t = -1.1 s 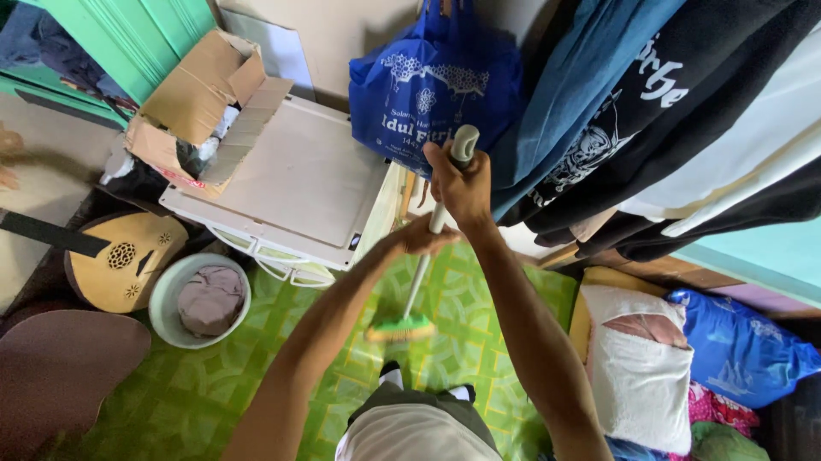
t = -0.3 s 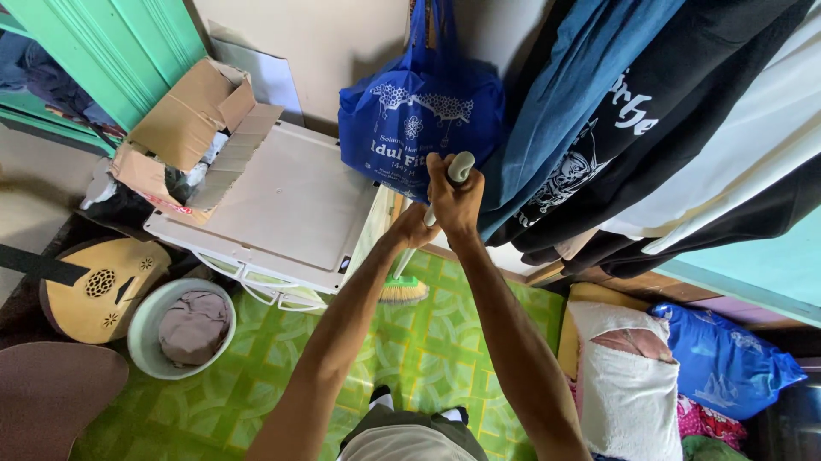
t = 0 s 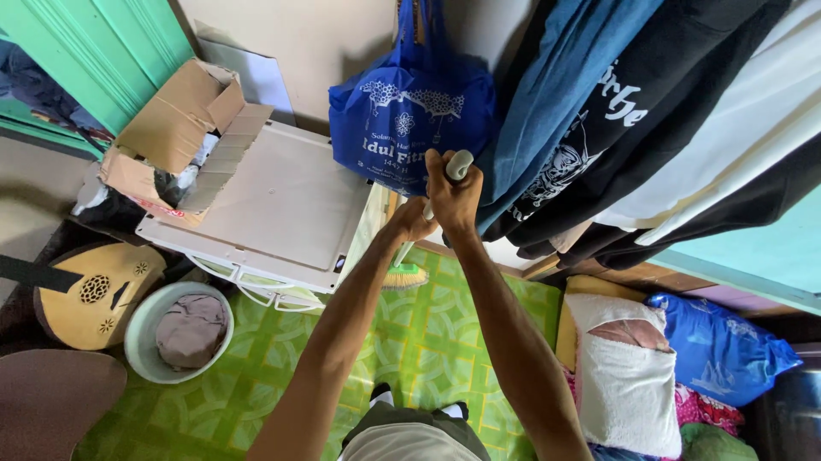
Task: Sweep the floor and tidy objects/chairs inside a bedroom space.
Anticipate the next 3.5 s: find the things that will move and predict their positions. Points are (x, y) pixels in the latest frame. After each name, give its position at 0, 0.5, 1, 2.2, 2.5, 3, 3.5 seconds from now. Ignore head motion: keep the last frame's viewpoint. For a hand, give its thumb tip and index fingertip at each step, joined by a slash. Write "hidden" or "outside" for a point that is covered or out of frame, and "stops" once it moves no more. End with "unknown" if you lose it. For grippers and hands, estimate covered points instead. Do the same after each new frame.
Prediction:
white-handled broom with green head: (421, 224) (435, 241) (428, 253) (460, 223) (446, 241) (424, 217) (403, 215)
left hand: (442, 216)/(435, 223) (467, 222)/(456, 228) (460, 233)/(447, 245) (489, 212)/(476, 225) (478, 217)/(460, 229) (438, 207)/(426, 189) (405, 204)/(397, 189)
right hand: (430, 154)/(441, 185) (444, 133)/(454, 158) (444, 148)/(451, 177) (470, 119)/(486, 154) (455, 126)/(468, 149) (418, 143)/(426, 136) (400, 173)/(401, 165)

